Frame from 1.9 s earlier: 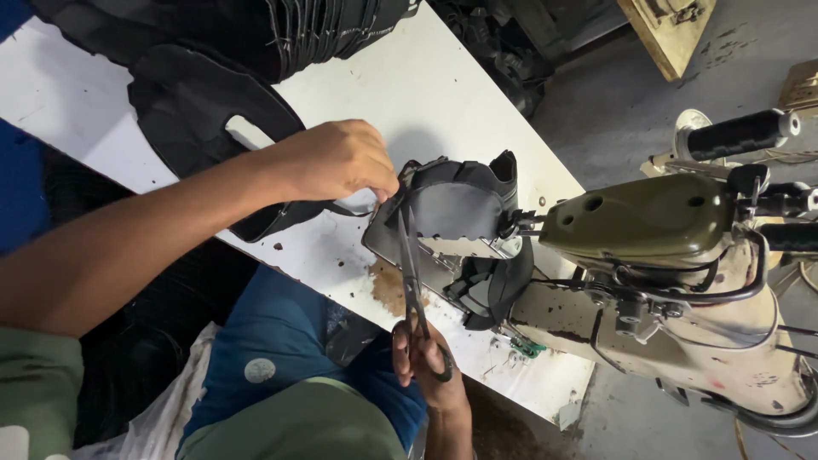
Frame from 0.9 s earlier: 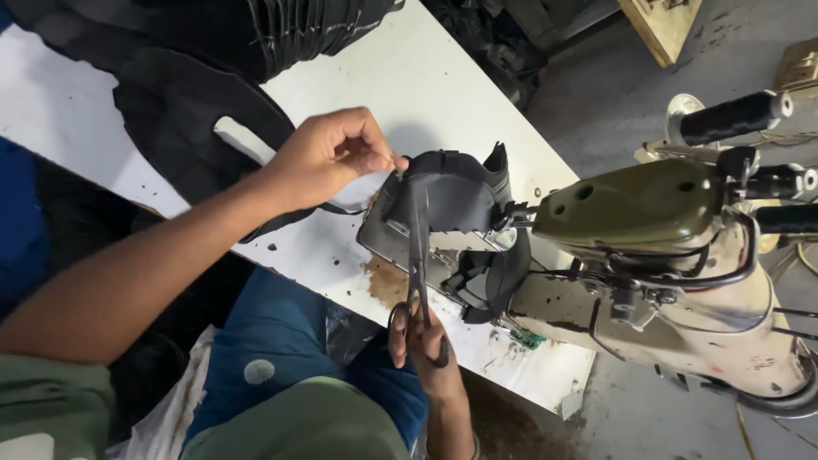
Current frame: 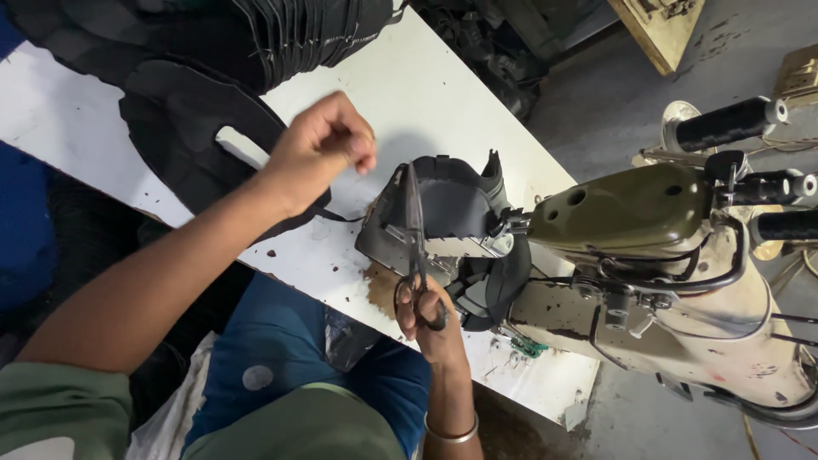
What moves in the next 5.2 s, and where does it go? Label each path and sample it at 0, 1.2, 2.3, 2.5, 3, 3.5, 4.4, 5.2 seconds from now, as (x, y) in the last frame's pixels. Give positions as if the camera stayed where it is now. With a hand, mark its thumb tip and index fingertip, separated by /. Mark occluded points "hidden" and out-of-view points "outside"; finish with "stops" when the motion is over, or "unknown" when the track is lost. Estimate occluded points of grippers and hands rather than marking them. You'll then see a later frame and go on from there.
metal scissors with black handles: (417, 249) (401, 268) stops
black shoe upper with pull strap: (194, 134) (351, 293) (382, 321) (378, 320) (382, 317) (351, 292) (365, 303) (381, 327)
grey notched heel patch: hidden hidden hidden hidden hidden hidden (549, 283) (403, 406)
left hand: (373, 148)/(360, 146) (346, 325)/(355, 309) (387, 368)/(387, 340) (387, 375)/(387, 349) (388, 377)/(388, 349) (358, 366)/(353, 337) (367, 357)/(359, 335) (388, 374)/(385, 359)
right hand: (440, 299)/(403, 300) (406, 322)/(397, 319) (420, 356)/(434, 351) (415, 360)/(418, 349) (417, 362)/(413, 356) (508, 279)/(512, 275) (552, 304)/(552, 310) (438, 397)/(441, 380)

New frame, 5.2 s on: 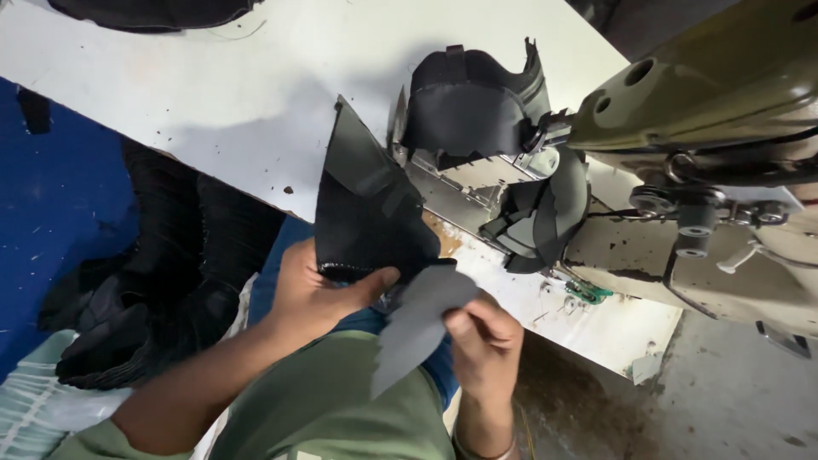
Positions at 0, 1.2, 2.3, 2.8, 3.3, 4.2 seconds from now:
black shoe upper with pull strap: (364, 211) (370, 192) (388, 216) (383, 212) (386, 250) (483, 218)
grey notched heel patch: (419, 322) (412, 270) (380, 264) (375, 257) (370, 287) (475, 204)
left hand: (390, 278)/(386, 262) (346, 242)/(395, 265) (380, 284)/(383, 270) (390, 289)/(393, 260) (380, 323)/(388, 264) (481, 230)/(519, 186)
right hand: (458, 315)/(463, 297) (434, 275)/(473, 288) (397, 292)/(420, 231) (391, 305)/(427, 240) (422, 258)/(460, 249) (550, 231)/(544, 209)

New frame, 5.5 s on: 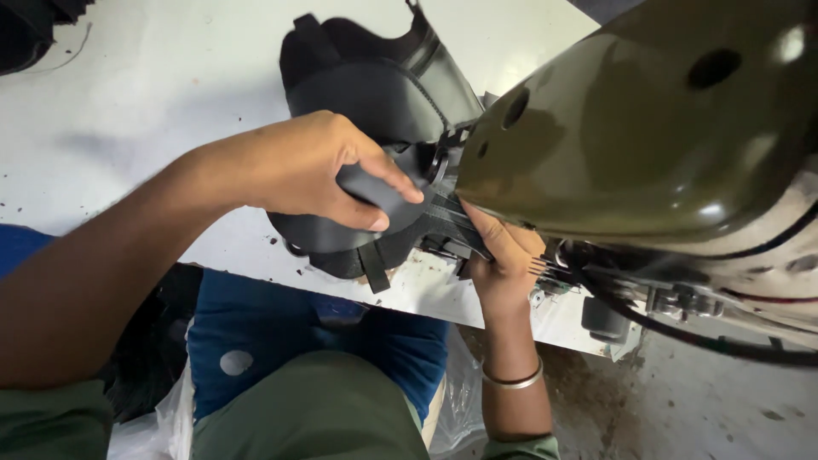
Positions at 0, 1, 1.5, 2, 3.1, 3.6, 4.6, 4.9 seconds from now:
metal scissors with black handles: (76, 287) (76, 287) (76, 287) (76, 287) (76, 287) (76, 287) (292, 213) (317, 250)
black shoe upper with heel patch: (368, 87) (349, 71) (360, 69) (314, 74) (314, 74) (314, 74) (246, 77) (188, 9)
black shoe upper with pull strap: (383, 224) (411, 188) (425, 171) (399, 163) (402, 145) (401, 94) (401, 74) (401, 74)
grey notched heel patch: (364, 202) (386, 187) (401, 177) (380, 176) (394, 138) (398, 94) (392, 89) (392, 89)
left hand: (377, 231)/(415, 199) (408, 223)/(402, 174) (434, 202)/(419, 147) (395, 203)/(422, 136) (415, 153)/(411, 69) (416, 109)/(390, 42) (250, 47)/outside (267, 100)/(237, 55)
right hand: (482, 239)/(468, 198) (456, 151)/(445, 103) (459, 136)/(439, 95) (421, 260)/(513, 213) (453, 217)/(474, 203) (482, 192)/(505, 159) (347, 229)/(359, 199) (355, 271)/(366, 275)

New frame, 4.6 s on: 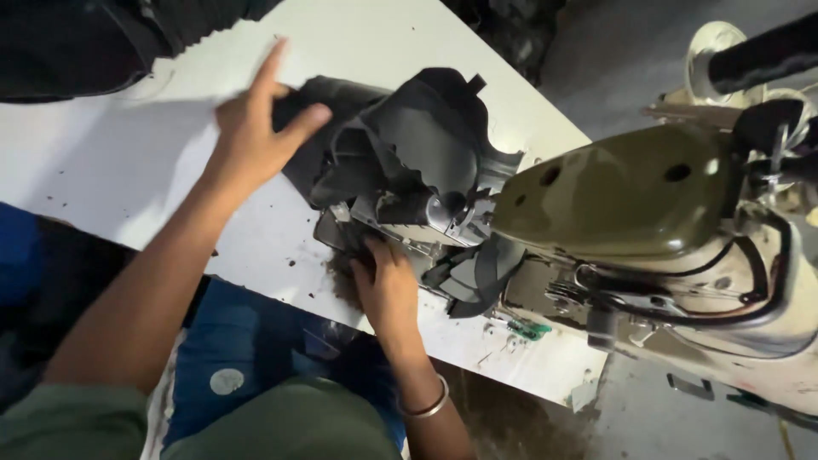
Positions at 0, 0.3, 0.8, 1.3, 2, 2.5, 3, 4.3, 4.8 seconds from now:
metal scissors with black handles: (350, 236) (353, 273) (348, 282) (331, 225) (338, 231) stops
black shoe upper with heel patch: (320, 128) (300, 78) (211, 112) outside hidden hidden hidden hidden hidden
black shoe upper with pull strap: hidden hidden hidden hidden (312, 256) (310, 279) (317, 298) (306, 287) (311, 276)
left hand: (314, 103)/(260, 29) (322, 145)/(311, 110) (288, 214)/(258, 178) outside (301, 311)/(320, 314) (337, 348)/(337, 322) (348, 371)/(351, 329) (328, 362)/(328, 327) (331, 351)/(329, 319)
right hand: (354, 260)/(369, 235) (353, 299)/(359, 305) (356, 268)/(359, 271) (340, 273)/(363, 257) (370, 323)/(375, 305) (436, 333)/(433, 330) (368, 359)/(380, 348) (500, 248)/(512, 242) (521, 221)/(539, 219)

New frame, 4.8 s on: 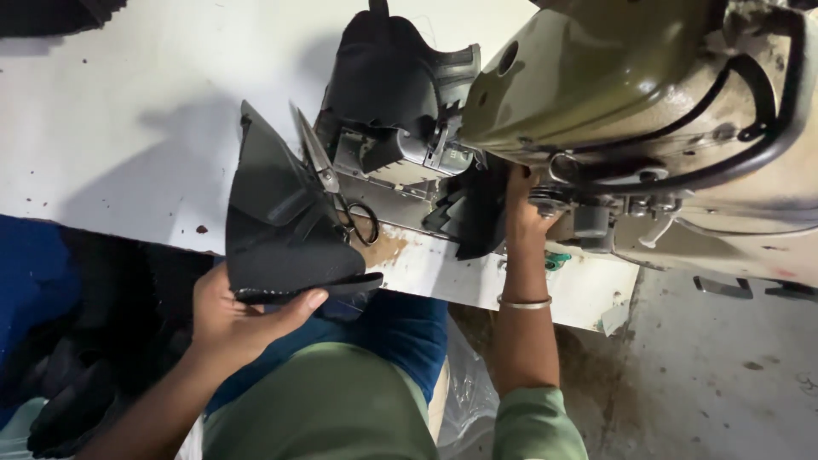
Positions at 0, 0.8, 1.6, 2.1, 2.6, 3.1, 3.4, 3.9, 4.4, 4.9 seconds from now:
black shoe upper with pull strap: (281, 224) (276, 238) (282, 230) (265, 218) (261, 231) (305, 244) (293, 247) (295, 252) (353, 382) (407, 239)
grey notched heel patch: hidden (449, 273) (304, 343) (328, 302) (316, 281) (306, 303) (298, 296) (281, 300) (305, 405) (389, 227)
left hand: (316, 300)/(309, 267) (319, 305)/(311, 276) (307, 334)/(299, 303) (295, 316)/(324, 291) (322, 325)/(323, 304) (310, 329)/(300, 291) (300, 326)/(289, 305) (306, 341)/(290, 298) (323, 439)/(337, 341) (397, 258)/(430, 189)
right hand: (521, 153)/(541, 147) (477, 288)/(480, 280) (341, 332)/(392, 326) (365, 307)/(410, 308) (368, 310)/(396, 270) (336, 331)/(360, 253) (327, 336)/(357, 257) (324, 340)/(360, 259) (434, 376)/(449, 333) (483, 238)/(467, 224)

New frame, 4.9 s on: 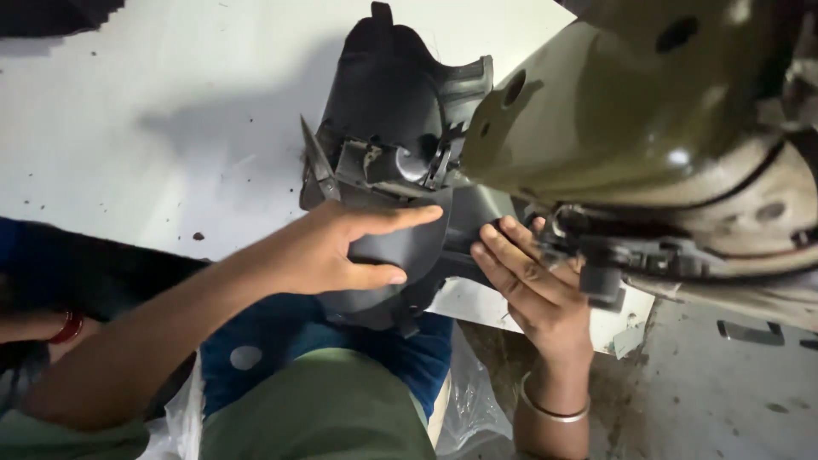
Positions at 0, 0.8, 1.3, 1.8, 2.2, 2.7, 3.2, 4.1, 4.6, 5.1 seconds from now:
black shoe upper with pull strap: (390, 89) (390, 89) (390, 89) (390, 89) (388, 46) (382, 47) (356, 18) stops
black shoe upper with pull strap: (409, 262) (399, 227) (397, 203) (414, 174) (432, 163) (432, 146) (417, 152) (427, 116) (415, 74) (396, 70)
grey notched heel patch: (381, 100) (381, 100) (381, 100) (381, 100) (368, 52) (356, 60) (335, 38) stops
grey notched heel patch: (390, 249) (386, 207) (376, 182) (390, 157) (404, 168) (413, 157) (399, 150) (419, 116) (415, 81) (396, 87)
left hand: (397, 283)/(437, 209) (388, 240)/(435, 183) (388, 207)/(431, 176) (413, 187)/(415, 168) (429, 205)/(422, 156) (445, 185)/(428, 134) (412, 173)/(442, 111) (433, 131)/(425, 53) (437, 97)/(408, 20) (413, 126)/(346, 40)
right hand: (494, 263)/(476, 248) (482, 240)/(467, 216) (490, 223)/(474, 186) (491, 184)/(504, 167) (470, 133)/(470, 94) (470, 117)/(458, 87) (407, 232)/(435, 230) (467, 183)/(504, 152) (501, 183)/(518, 162) (509, 141)/(532, 111)

